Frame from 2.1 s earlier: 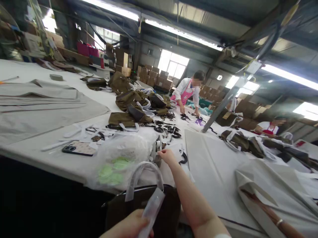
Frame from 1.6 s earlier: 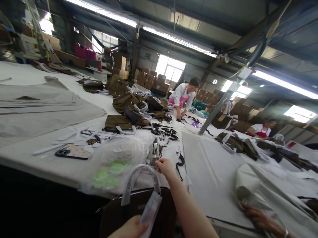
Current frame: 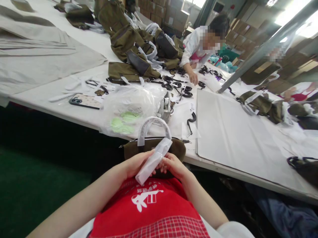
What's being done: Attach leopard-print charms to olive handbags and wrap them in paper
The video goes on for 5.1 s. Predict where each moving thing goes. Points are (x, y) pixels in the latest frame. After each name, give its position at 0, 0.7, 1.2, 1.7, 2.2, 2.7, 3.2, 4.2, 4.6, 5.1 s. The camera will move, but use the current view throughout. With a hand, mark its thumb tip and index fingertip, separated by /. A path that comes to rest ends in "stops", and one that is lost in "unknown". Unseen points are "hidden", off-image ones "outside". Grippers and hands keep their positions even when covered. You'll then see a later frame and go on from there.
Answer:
olive handbag with wrapped handles: (154, 153) (153, 155) (153, 159) (152, 159) (152, 159) (150, 159) (153, 156) (154, 156) (154, 156) (156, 160)
right hand: (161, 158)/(159, 161) (148, 157)/(149, 168) (172, 111)/(170, 114) (167, 109)/(167, 111) (167, 116)/(168, 119) (166, 144)/(168, 147) (149, 173)/(154, 178) (154, 174)/(156, 175) (160, 169)/(160, 172) (181, 145)/(178, 140)

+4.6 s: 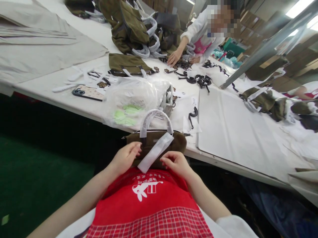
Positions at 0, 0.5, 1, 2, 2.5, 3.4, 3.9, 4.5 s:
olive handbag with wrapped handles: (156, 147) (157, 151) (170, 160) (167, 157) (172, 150) (163, 148) (163, 150) (160, 153)
left hand: (140, 146)/(141, 146) (142, 144)/(142, 140) (148, 173)/(154, 173) (152, 169)/(158, 168) (153, 149)/(156, 140) (114, 130)/(115, 140) (129, 110)/(132, 115) (137, 113)/(137, 112)
right hand: (162, 159)/(161, 162) (182, 137)/(180, 133) (200, 144)/(190, 147) (181, 155)/(174, 150) (218, 141)/(206, 144) (199, 146)/(198, 147) (191, 147)/(192, 146) (182, 155)/(181, 148)

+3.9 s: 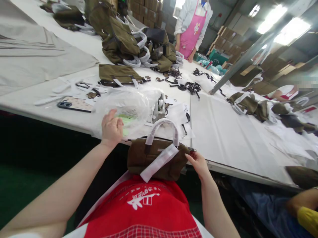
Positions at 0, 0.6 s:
left hand: (120, 121)/(123, 125) (129, 122)/(129, 121)
right hand: (186, 154)/(187, 153) (177, 164)/(176, 156)

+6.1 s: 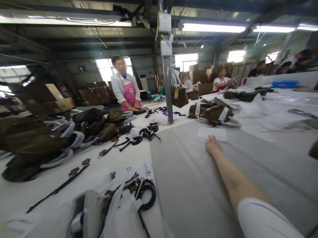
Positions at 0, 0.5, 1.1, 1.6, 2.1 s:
small white tissue paper sheet: (212, 134) (203, 148) (181, 181) (123, 230) outside

